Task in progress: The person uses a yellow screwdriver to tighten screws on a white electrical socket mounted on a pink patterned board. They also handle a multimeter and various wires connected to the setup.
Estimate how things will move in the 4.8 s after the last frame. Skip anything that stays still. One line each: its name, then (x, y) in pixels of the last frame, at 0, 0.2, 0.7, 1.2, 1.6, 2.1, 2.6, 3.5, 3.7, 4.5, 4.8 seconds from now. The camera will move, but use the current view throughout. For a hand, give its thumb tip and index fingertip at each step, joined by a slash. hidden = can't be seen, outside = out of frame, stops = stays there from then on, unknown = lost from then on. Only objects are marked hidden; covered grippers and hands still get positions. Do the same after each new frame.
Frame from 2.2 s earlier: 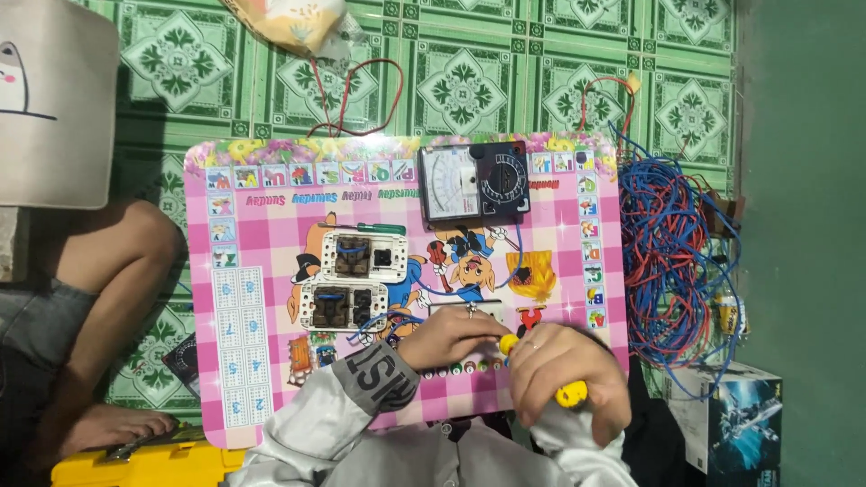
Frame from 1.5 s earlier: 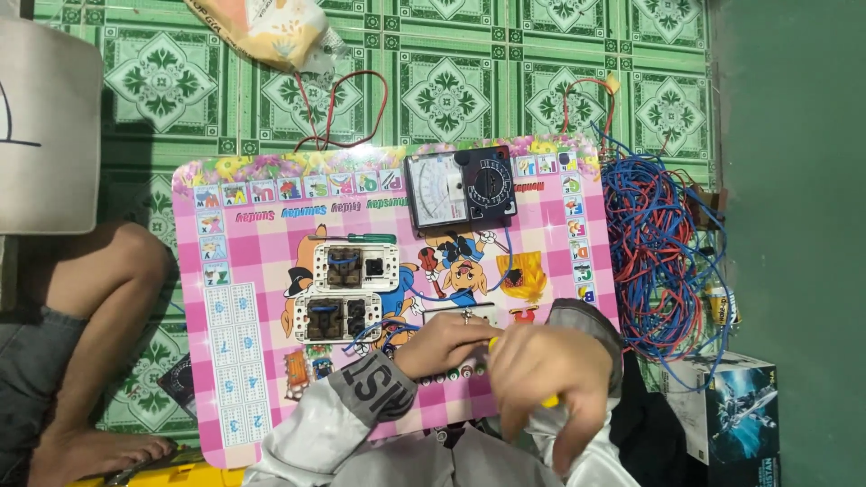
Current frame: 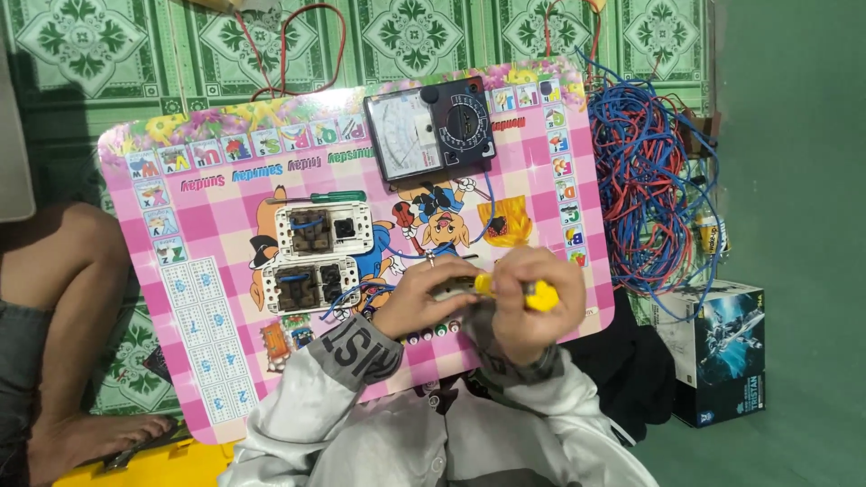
yellow and red screwdriver: (503, 288) (496, 298) (500, 298) (498, 299) (621, 328) (589, 318) (547, 299) (507, 307) (494, 316) (494, 302) (498, 313)
left hand: (473, 295)/(480, 276) (470, 288)/(477, 284) (470, 286)/(481, 283) (472, 288)/(481, 284) (435, 281)/(463, 254) (456, 304)/(456, 263) (454, 297)/(460, 259) (455, 299)/(460, 258) (472, 325)/(472, 258) (479, 310)/(497, 275) (499, 332)/(504, 278)
right hand: (501, 279)/(514, 278) (530, 324)/(492, 288) (481, 316)/(501, 277) (478, 301)/(492, 274) (712, 323)/(737, 343) (651, 305)/(670, 321) (590, 291)/(607, 296) (506, 320)/(514, 319) (469, 311)/(479, 323) (488, 347)/(494, 284) (476, 354)/(500, 300)

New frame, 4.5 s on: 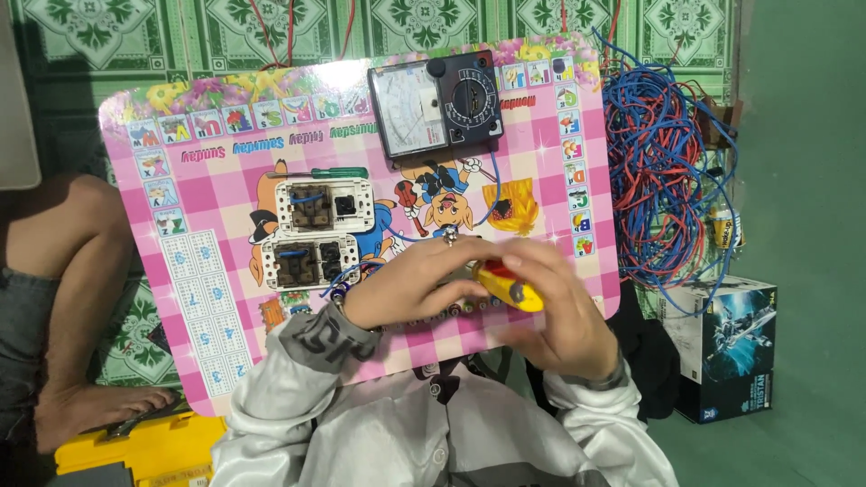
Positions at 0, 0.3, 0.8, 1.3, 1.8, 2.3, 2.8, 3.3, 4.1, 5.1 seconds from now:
yellow and red screwdriver: (501, 283) (504, 295) (502, 283) (515, 282) (504, 278) (504, 284) (511, 275) (510, 280) (515, 295) (521, 275)
left hand: (484, 292)/(504, 257) (504, 314)/(512, 260) (493, 295)/(501, 238) (495, 290)/(504, 236) (498, 297)/(504, 229) (477, 271)/(487, 261) (476, 268)/(484, 263) (478, 268)/(487, 264) (479, 278)/(486, 271) (482, 270)/(489, 264)
right hand: (493, 329)/(501, 264) (480, 336)/(506, 281) (497, 333)/(496, 259) (533, 308)/(504, 265) (503, 307)/(502, 265) (502, 319)/(514, 279) (506, 295)/(531, 259) (493, 312)/(522, 262) (506, 317)/(517, 304) (569, 266)/(557, 277)

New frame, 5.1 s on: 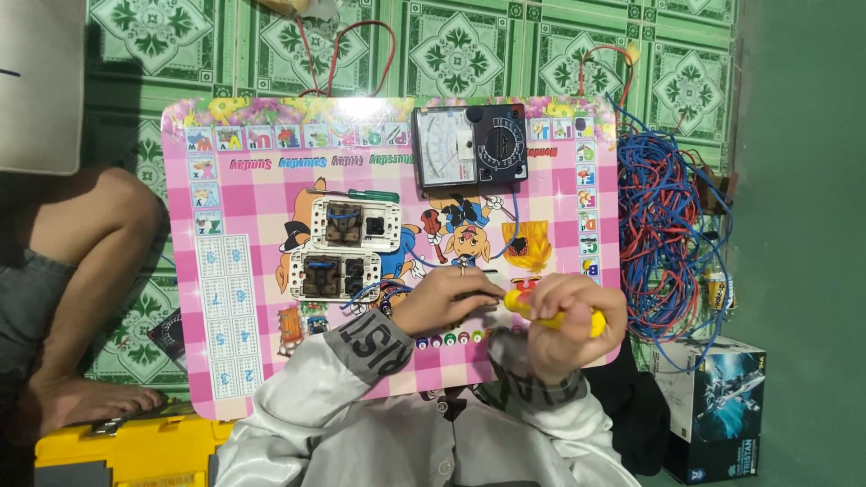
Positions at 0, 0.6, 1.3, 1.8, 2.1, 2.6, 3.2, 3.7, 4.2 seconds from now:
yellow and red screwdriver: (539, 308) (524, 300) (518, 319) (525, 322) (522, 312) (525, 311) (520, 319) (527, 316) (520, 310)
left hand: (494, 301)/(502, 296) (489, 309)/(498, 291) (489, 300)/(496, 298) (492, 306)/(497, 305) (487, 299)/(495, 298) (490, 305)/(502, 294) (490, 305)/(498, 301) (485, 302)/(497, 300) (517, 272)/(543, 184)
right hand: (585, 304)/(571, 314) (519, 282)/(523, 293) (497, 367)/(515, 360) (547, 378)/(524, 349) (499, 376)/(521, 350) (520, 332)/(534, 300) (532, 354)/(516, 306) (533, 361)/(547, 282) (531, 326)/(596, 297)

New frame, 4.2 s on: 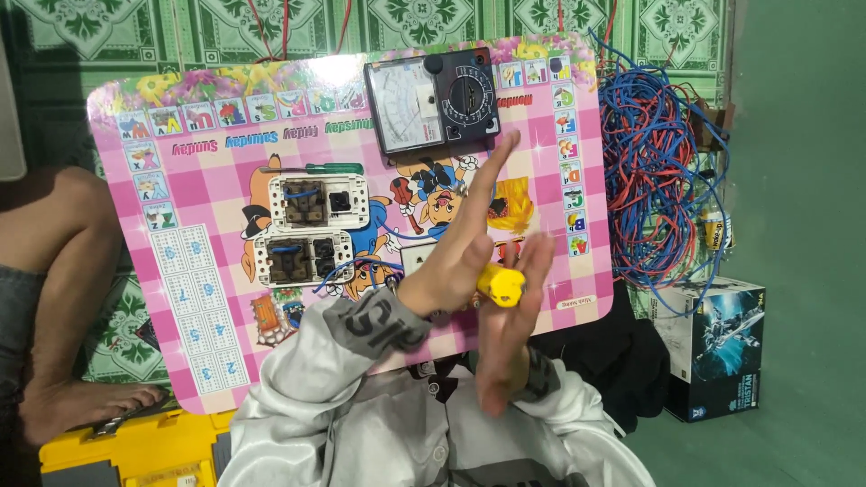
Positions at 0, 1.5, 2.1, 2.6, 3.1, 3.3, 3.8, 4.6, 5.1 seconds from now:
yellow and red screwdriver: (495, 281) (500, 279) (496, 290) (506, 286) (575, 280) (526, 288) (499, 281) (467, 292) (479, 286)
left hand: (483, 244)/(509, 140) (472, 258)/(476, 251) (473, 278)/(474, 257) (475, 270)/(491, 249) (438, 287)/(440, 230) (442, 289)/(439, 233) (433, 285)/(434, 236) (438, 287)/(434, 237) (439, 290)/(432, 240)
right hand: (512, 296)/(578, 260) (532, 277)/(538, 222) (479, 294)/(504, 255) (520, 309)/(524, 267) (640, 289)/(621, 270) (548, 273)/(550, 275) (511, 284)/(512, 273) (496, 316)/(503, 306) (474, 306)/(502, 267)

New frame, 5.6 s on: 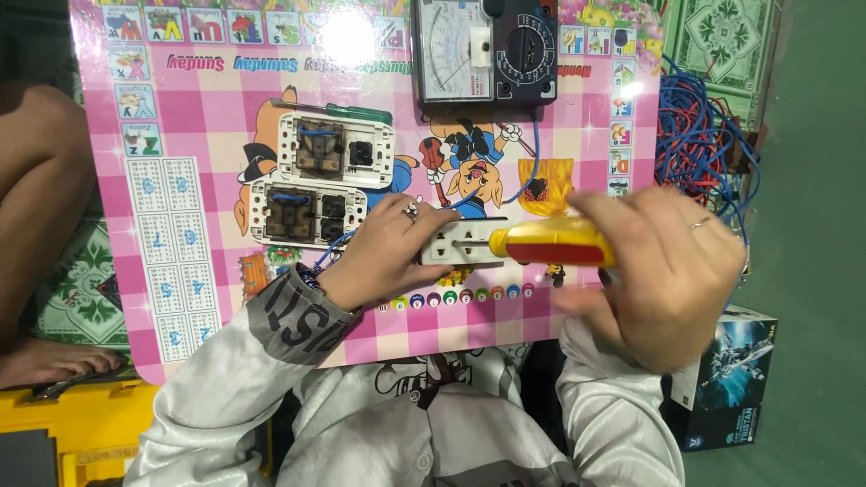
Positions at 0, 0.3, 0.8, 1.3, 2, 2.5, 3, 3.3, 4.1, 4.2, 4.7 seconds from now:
yellow and red screwdriver: (539, 245) (534, 248) (530, 253) (535, 261) (542, 261) (540, 260) (535, 261) (526, 271) (536, 249) (532, 259) (530, 269)
left hand: (454, 271)/(454, 214) (453, 271)/(456, 214) (457, 270)/(457, 213) (457, 270)/(457, 215) (458, 270)/(459, 215) (458, 269)/(458, 216) (457, 269)/(457, 215) (458, 270)/(458, 215) (459, 270)/(461, 218) (460, 268)/(461, 219) (473, 252)/(468, 239)
right hand: (561, 311)/(580, 193) (520, 297)/(565, 211) (579, 280)/(556, 204) (544, 322)/(554, 261) (590, 301)/(567, 240) (586, 294)/(556, 241) (559, 292)/(551, 251) (540, 300)/(553, 259) (525, 304)/(592, 212) (556, 309)/(563, 236) (492, 326)/(556, 238)

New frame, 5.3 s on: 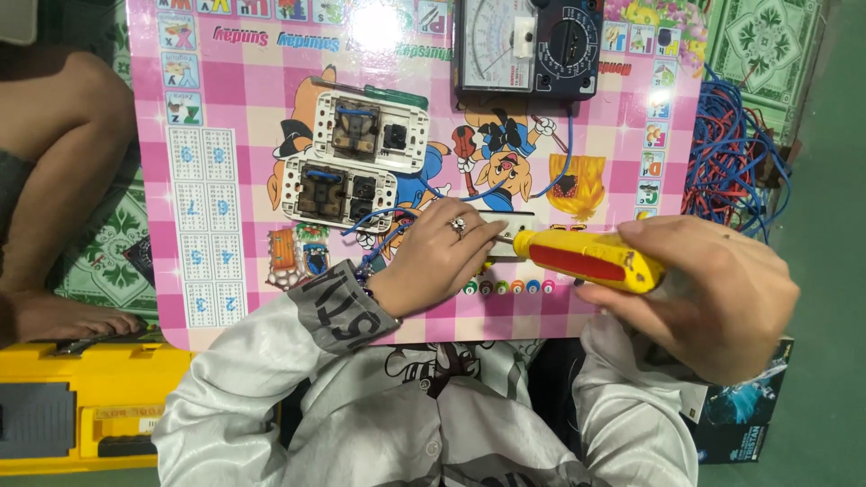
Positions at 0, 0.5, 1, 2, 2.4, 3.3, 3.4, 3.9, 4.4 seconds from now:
yellow and red screwdriver: (568, 254) (570, 258) (568, 254) (565, 276) (559, 267) (553, 269) (549, 271) (538, 265) (561, 269)
left hand: (489, 239)/(500, 222) (277, 133)/(334, 139) outside/(157, 436) (511, 261)/(520, 234) (504, 245)/(522, 232) (499, 251)/(533, 234) (519, 296)/(545, 234) (517, 248)/(502, 234) (511, 250)/(505, 235)
right hand: (576, 295)/(629, 234) (551, 265)/(601, 226) (571, 263)/(590, 218) (598, 314)/(568, 245) (531, 326)/(581, 243) (553, 313)/(544, 260) (526, 310)/(542, 257) (512, 252)/(563, 245) (550, 312)/(564, 262)

